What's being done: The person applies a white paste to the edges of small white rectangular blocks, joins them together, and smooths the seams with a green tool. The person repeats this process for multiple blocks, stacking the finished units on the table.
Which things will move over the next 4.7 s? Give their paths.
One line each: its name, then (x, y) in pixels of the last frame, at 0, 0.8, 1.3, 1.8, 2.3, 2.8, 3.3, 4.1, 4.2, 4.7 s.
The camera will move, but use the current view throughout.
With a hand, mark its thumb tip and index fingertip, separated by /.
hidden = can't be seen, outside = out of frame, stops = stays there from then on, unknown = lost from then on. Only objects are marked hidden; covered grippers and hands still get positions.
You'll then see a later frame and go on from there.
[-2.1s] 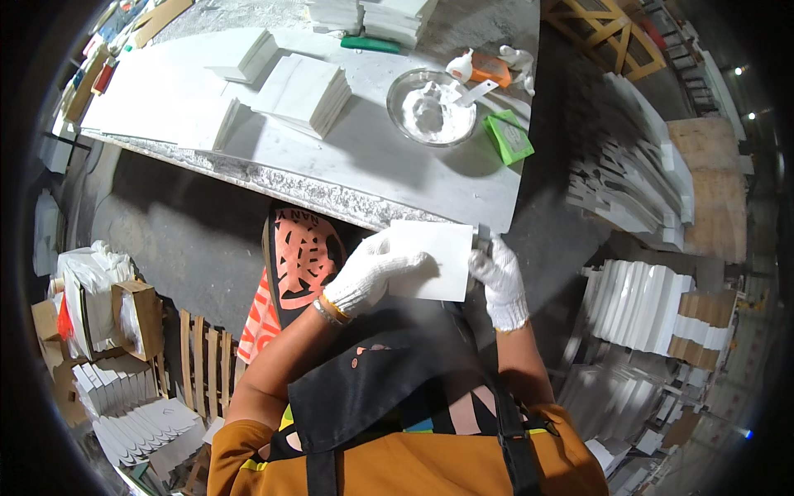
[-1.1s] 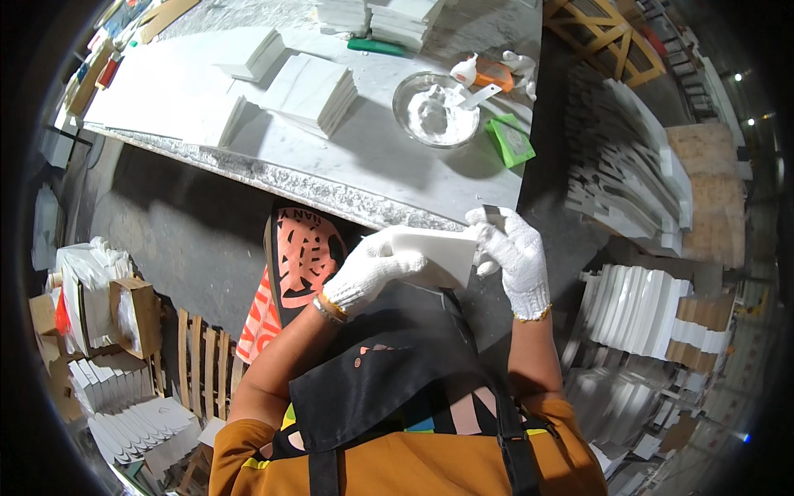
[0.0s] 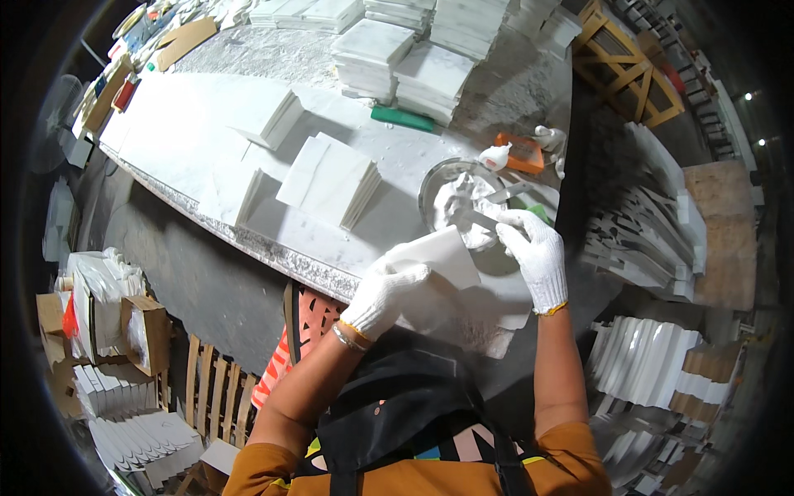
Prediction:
small white glue bottle: (495, 157) (495, 157) (495, 157) (495, 157) (495, 157) (495, 157) (494, 153) (517, 233) (515, 231) (506, 233)
right hand: (504, 229)/(501, 215) (510, 226)/(507, 217) (509, 232)/(508, 220) (510, 235)/(508, 220) (500, 233)/(498, 220) (545, 176)/(550, 161) (497, 171)/(497, 147) (518, 247)/(515, 227) (512, 246)/(509, 227) (505, 247)/(504, 227)

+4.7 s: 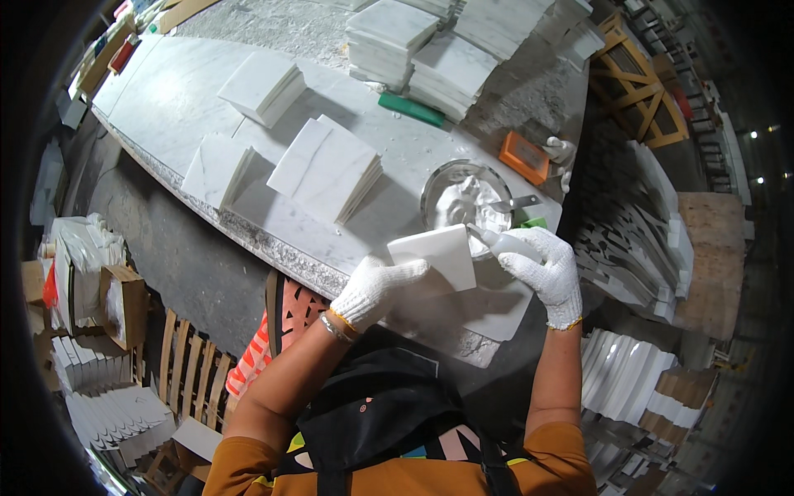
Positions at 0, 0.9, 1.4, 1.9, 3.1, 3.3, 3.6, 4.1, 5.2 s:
white square marble tile: (433, 260) (433, 261) (432, 261) (432, 262) (430, 259) (431, 260) (431, 260) (431, 260) (484, 283)
thin metal scraper blade: (485, 239) (485, 239) (485, 239) (485, 239) (490, 222) (485, 227) (491, 229) (491, 229) (539, 293)
small white glue bottle: (510, 247) (510, 245) (537, 217) (505, 141) (489, 148) stops
left hand: (422, 265)/(426, 249) (421, 266)/(424, 246) (420, 267)/(423, 250) (419, 265)/(421, 246) (414, 262)/(420, 245) (415, 262)/(421, 245) (419, 263)/(422, 245) (420, 262)/(424, 244) (482, 265)/(475, 253)
right hand: (505, 260)/(506, 238) (505, 258)/(506, 238) (530, 225)/(531, 203) (497, 154)/(501, 136) (511, 233)/(507, 222) (509, 234)/(503, 222) (519, 243)/(514, 230) (517, 246)/(513, 230) (542, 315)/(547, 302)

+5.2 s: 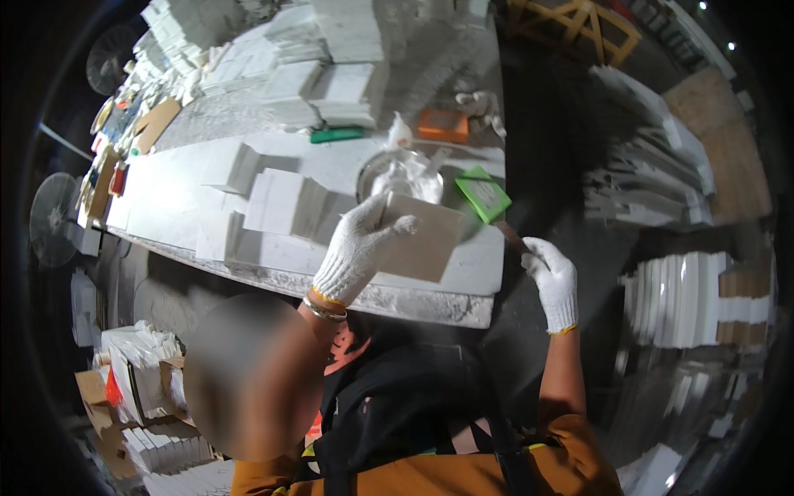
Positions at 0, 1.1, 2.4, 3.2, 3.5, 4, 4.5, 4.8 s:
white square marble tile: (417, 238) (465, 268) stops
thin metal scraper blade: (511, 237) (497, 266) (491, 262) (472, 324) (461, 318) (507, 263) (501, 267) (501, 268)
left hand: (413, 224)/(408, 219) (451, 306)/(445, 248) (449, 303)/(446, 247) (446, 343)/(430, 303) (475, 336)/(466, 324) (463, 297)/(459, 244) (452, 300)/(454, 251) (455, 300)/(456, 250)
right hand: (527, 257)/(527, 243) (512, 282)/(510, 269) (503, 283)/(500, 268) (483, 346)/(483, 319) (478, 357)/(482, 321) (519, 286)/(521, 268) (515, 289)/(514, 272) (513, 289)/(512, 273)

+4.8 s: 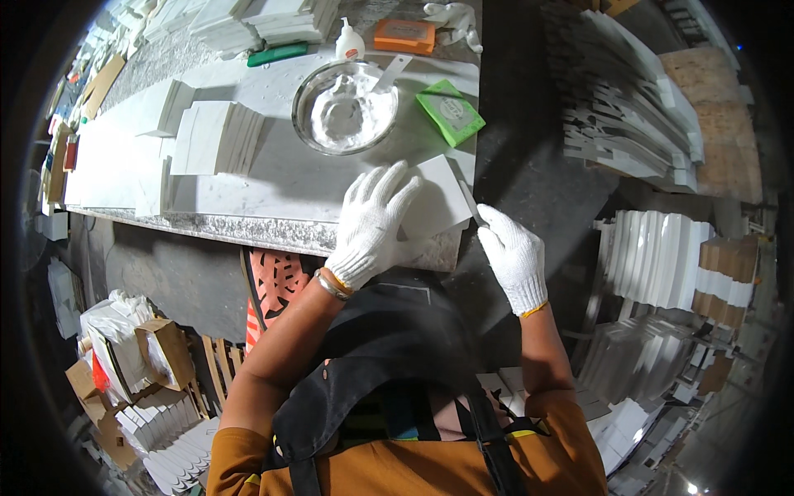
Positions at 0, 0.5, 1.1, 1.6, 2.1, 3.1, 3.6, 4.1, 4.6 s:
thin metal scraper blade: (470, 202) (465, 194) (468, 198) (462, 191) (485, 189) (491, 180) (466, 179) (456, 178) (438, 186)
left hand: (416, 237)/(415, 179) (422, 239)/(417, 180) (423, 240)/(416, 181) (424, 241)/(416, 175) (433, 230)/(427, 163) (413, 215)/(412, 185) (417, 217)/(421, 184) (417, 220)/(424, 187) (413, 215)/(423, 188)
right hand: (485, 228)/(484, 208) (478, 224)/(477, 205) (482, 227)/(480, 206) (473, 218)/(474, 198) (490, 216)/(488, 203) (509, 202)/(505, 188) (500, 194)/(491, 176) (484, 199)/(478, 178) (455, 212)/(454, 183)

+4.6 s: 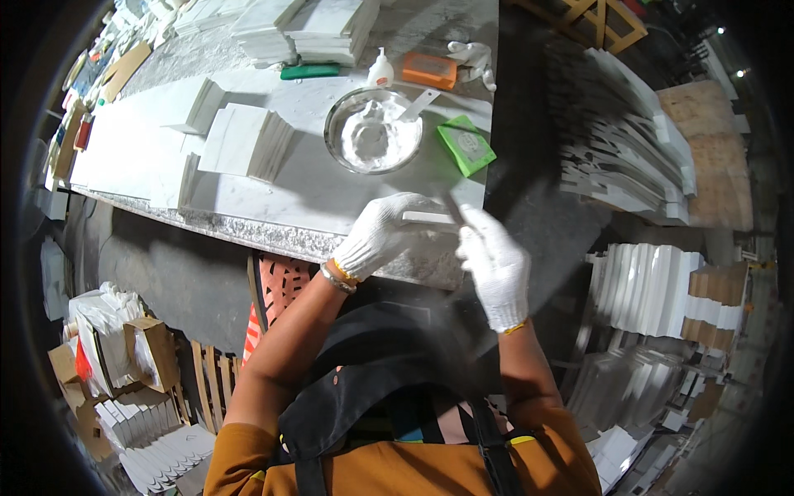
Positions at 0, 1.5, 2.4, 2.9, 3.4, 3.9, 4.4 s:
left hand: (427, 235)/(437, 211) (432, 267)/(413, 201) (421, 269)/(421, 201) (427, 269)/(418, 199) (424, 263)/(415, 192) (425, 260)/(410, 193) (417, 267)/(404, 205)
right hand: (466, 233)/(467, 208) (481, 219)/(473, 207) (481, 231)/(475, 212) (474, 232)/(471, 212) (453, 235)/(453, 211) (467, 228)/(464, 211) (468, 238)/(469, 216)

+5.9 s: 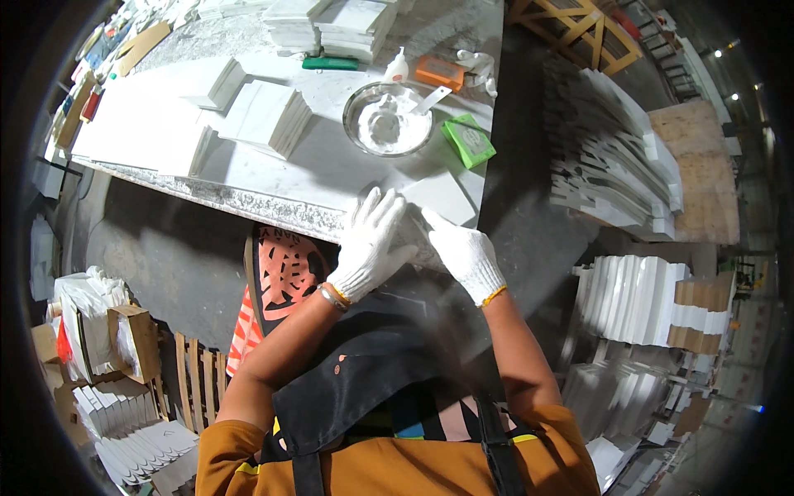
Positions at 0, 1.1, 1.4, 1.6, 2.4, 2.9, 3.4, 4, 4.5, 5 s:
white square marble tile: (437, 203) (437, 203) (437, 203) (426, 209) (432, 208) (414, 254) (381, 262) (365, 268) (359, 259) (355, 244)
thin metal scraper blade: (418, 219) (524, 279) (530, 260) (514, 258) (507, 252) (499, 239) (463, 213) (401, 224) (453, 157) (415, 129)
left hand: (407, 249)/(401, 200) (484, 288)/(479, 266) (460, 291)/(477, 248) (447, 247)/(441, 191) (449, 235)/(451, 184) (389, 236)/(422, 215) (387, 279)/(399, 233) (384, 283)/(399, 242) (358, 258)/(376, 234) (358, 243)/(377, 223)
right hand: (432, 234)/(426, 214) (518, 312)/(540, 277) (518, 289)/(536, 262) (507, 287)/(517, 266) (505, 279)/(504, 267) (497, 258)/(493, 247) (464, 244)/(470, 222) (397, 242)/(419, 224) (473, 175)/(473, 169) (436, 143)/(445, 128)

